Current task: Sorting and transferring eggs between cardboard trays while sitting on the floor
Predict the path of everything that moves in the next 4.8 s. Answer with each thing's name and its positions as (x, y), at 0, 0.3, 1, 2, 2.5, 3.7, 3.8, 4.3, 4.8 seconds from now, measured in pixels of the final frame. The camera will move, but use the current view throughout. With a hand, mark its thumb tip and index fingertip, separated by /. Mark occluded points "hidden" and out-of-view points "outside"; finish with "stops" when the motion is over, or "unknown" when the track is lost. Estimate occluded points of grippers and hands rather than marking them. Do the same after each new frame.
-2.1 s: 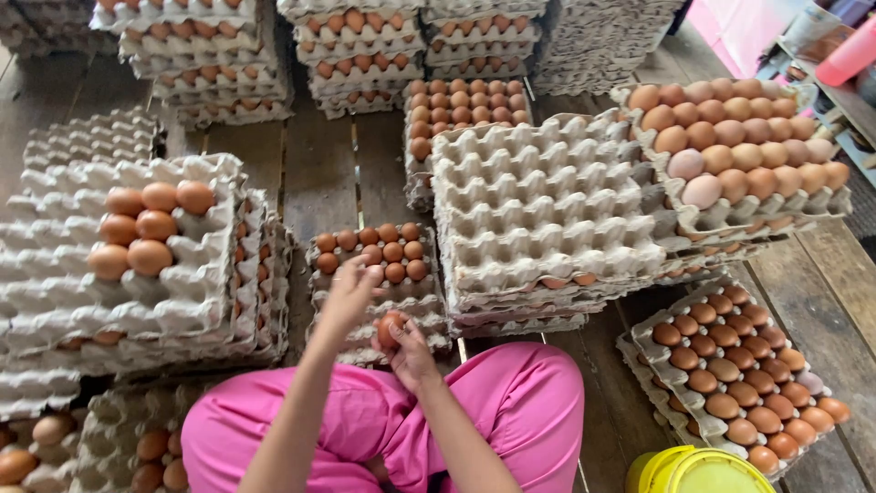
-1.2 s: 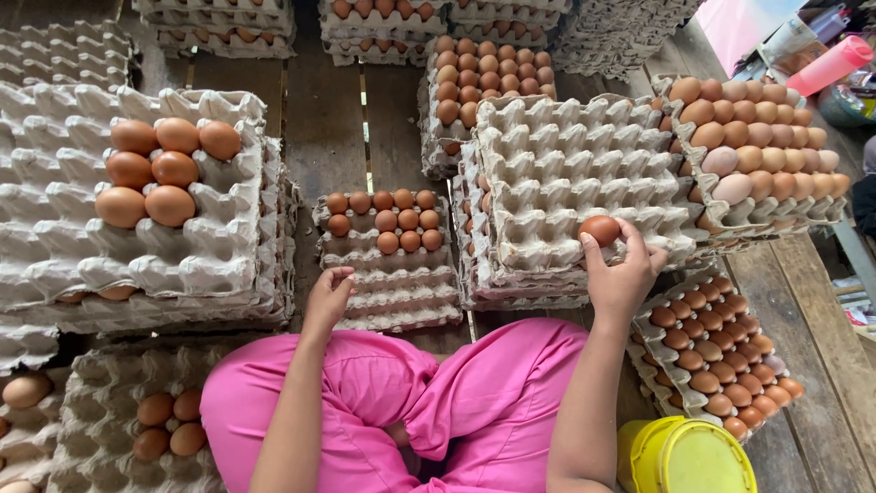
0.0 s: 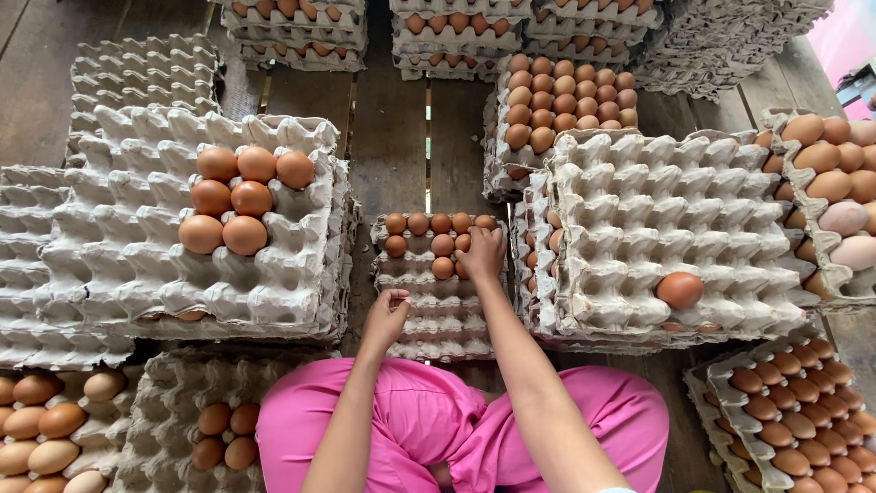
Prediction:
tan egg: (464, 242) (461, 248) (709, 290) (720, 251) stops
pinkish brown egg: (442, 245) (442, 245) (442, 245) (442, 245) (441, 245) (638, 258) (663, 242) (670, 246) (683, 248)
left hand: (408, 307)/(407, 297) (411, 304)/(409, 296) (403, 310)/(401, 302) (406, 311)/(402, 302) (413, 313)/(410, 306) (408, 310)/(403, 305) (408, 311)/(403, 305) (409, 312)/(404, 306) (425, 341)/(419, 314)
right hand: (457, 252)/(469, 233) (457, 260)/(470, 235) (703, 299)/(747, 281) (632, 252)/(642, 236) (433, 256)/(440, 244) (607, 256)/(653, 248) (632, 248)/(680, 228) (640, 255)/(689, 220) (449, 311)/(455, 287)

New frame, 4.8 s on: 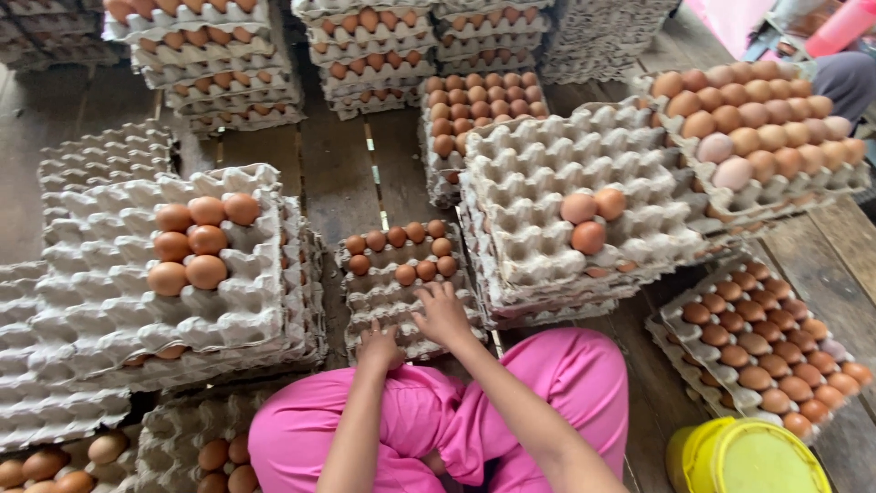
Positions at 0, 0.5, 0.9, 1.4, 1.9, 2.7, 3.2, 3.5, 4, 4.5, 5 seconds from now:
brown egg: (426, 270) (428, 276) (428, 267) (435, 269) (555, 262) (628, 230) (638, 232) stops
light brown egg: (416, 231) (416, 231) (416, 231) (416, 231) (416, 231) (416, 231) (416, 231) (416, 231) (421, 236) (429, 271) (552, 195)
right hand: (415, 317)/(417, 295) (439, 287)/(424, 263) (424, 281)/(427, 258) (430, 252)/(428, 254) (536, 274)/(560, 232) (629, 236)/(630, 220) (453, 242)/(441, 235) (420, 250)/(416, 239) (422, 248)/(420, 230) (426, 255)/(423, 254) (544, 211)/(567, 178)

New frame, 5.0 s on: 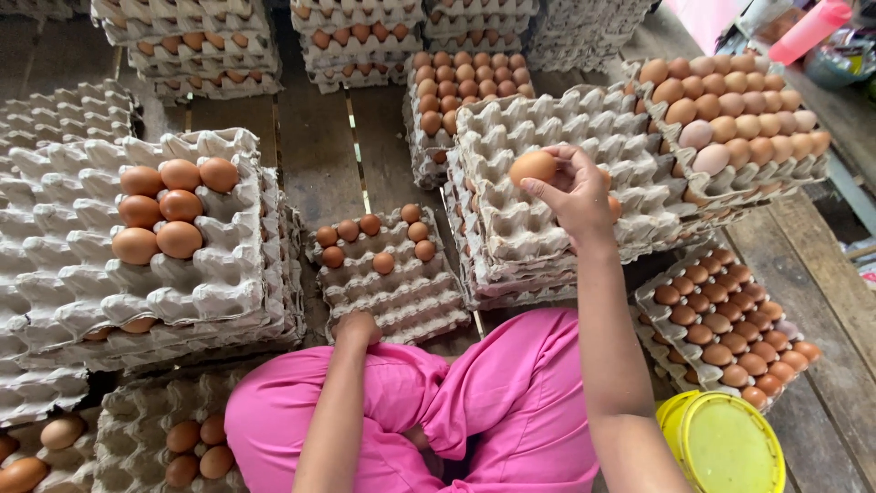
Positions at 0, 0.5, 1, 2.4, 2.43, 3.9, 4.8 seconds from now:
light brown egg: (532, 168) (556, 156) stops
light brown egg: (383, 263) (383, 263) (383, 263) (395, 291) (395, 292) (395, 297) (384, 299)
left hand: (373, 335)/(366, 321) (375, 336)/(368, 321) (378, 331)/(370, 325) (392, 308)/(387, 287) (392, 310)/(388, 288) (392, 315)/(385, 292) (395, 307)/(382, 295)
right hand: (525, 183)/(548, 151) (547, 169)/(566, 142) (403, 230)/(392, 225) (394, 291)/(391, 284) (393, 292)/(392, 285) (385, 301)/(388, 292) (396, 291)/(384, 297)

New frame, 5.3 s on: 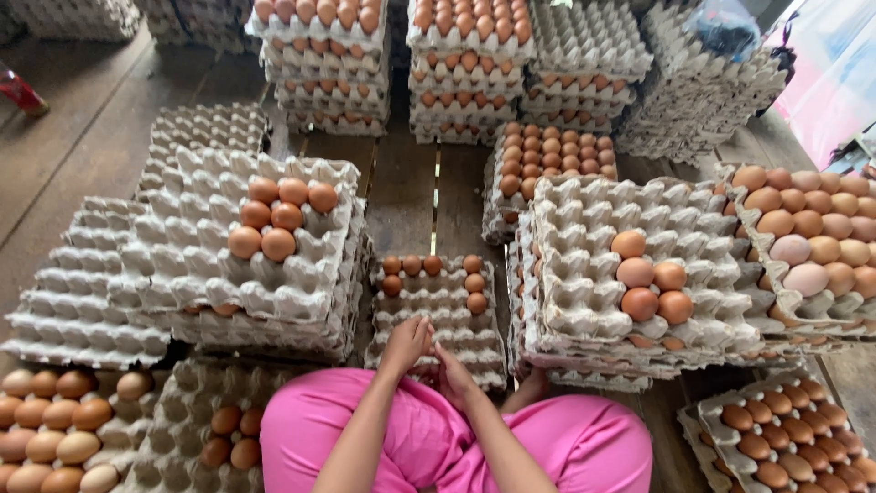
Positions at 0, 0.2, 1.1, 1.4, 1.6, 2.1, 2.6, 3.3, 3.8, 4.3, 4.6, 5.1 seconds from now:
light brown egg: (428, 342) (427, 344) (460, 341) (493, 325) (530, 331) (638, 289) (619, 268) (611, 266) stops
brown egg: (412, 264) (412, 264) (412, 264) (412, 264) (412, 264) (412, 264) (412, 264) (412, 264) (412, 264) (415, 266) (421, 274) (462, 317)
left hand: (426, 321)/(432, 337) (423, 320)/(436, 330) (417, 330)/(426, 331) (426, 332)/(432, 330) (431, 335)/(435, 332) (432, 339)/(435, 336) (432, 341)/(434, 338) (433, 343)/(432, 342) stops
right hand: (438, 342)/(423, 350) (440, 345)/(417, 350) (473, 324)/(457, 346) (510, 313)/(493, 302) (547, 331)/(534, 311) (617, 304)/(660, 280) (609, 281)/(632, 262) (471, 304)/(469, 297) (458, 280)/(468, 267) (420, 279)/(416, 268) (405, 281)/(419, 264) (473, 291)/(458, 296)

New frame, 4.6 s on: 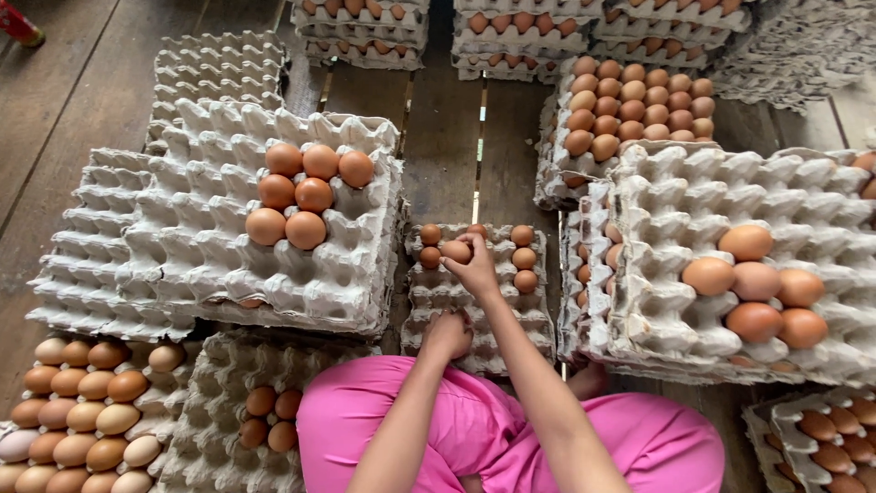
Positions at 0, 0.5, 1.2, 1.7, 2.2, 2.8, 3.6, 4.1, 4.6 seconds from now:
brown egg: (457, 252) (510, 323) (667, 334) (761, 289) (699, 228) (703, 237) stops
left hand: (471, 331)/(463, 325) (467, 329)/(462, 324) (463, 335)/(458, 331) (461, 334)/(457, 330) (462, 332)/(456, 329) (465, 332)/(458, 324) (466, 334)/(463, 331) (457, 343)/(455, 340) (458, 341)/(458, 340)
right hand: (439, 259)/(455, 239) (525, 292)/(506, 297) (651, 358)/(691, 313) (726, 294)/(794, 281) (688, 236)/(714, 220) (485, 334)/(486, 309) (489, 355)/(486, 338) (484, 356)/(485, 350) (483, 354)/(484, 348)

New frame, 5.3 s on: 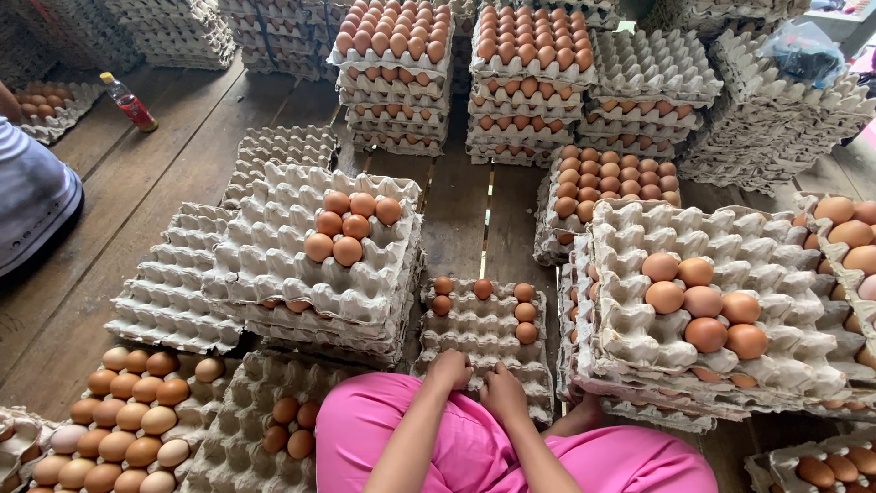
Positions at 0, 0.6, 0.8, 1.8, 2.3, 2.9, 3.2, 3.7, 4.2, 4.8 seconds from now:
brown egg: (526, 333) (526, 333) (525, 331) (528, 361) (572, 357) (644, 327) (650, 293) (625, 286) (624, 292) (622, 299)
right hand: (485, 387)/(488, 384) (522, 346)/(535, 329) (517, 338)/(534, 325) (518, 352)/(524, 348) (568, 363)/(579, 339) (627, 341)/(667, 315) (633, 306)/(672, 278) (615, 300)/(637, 280) (586, 304)/(601, 287) (483, 404)/(487, 369)

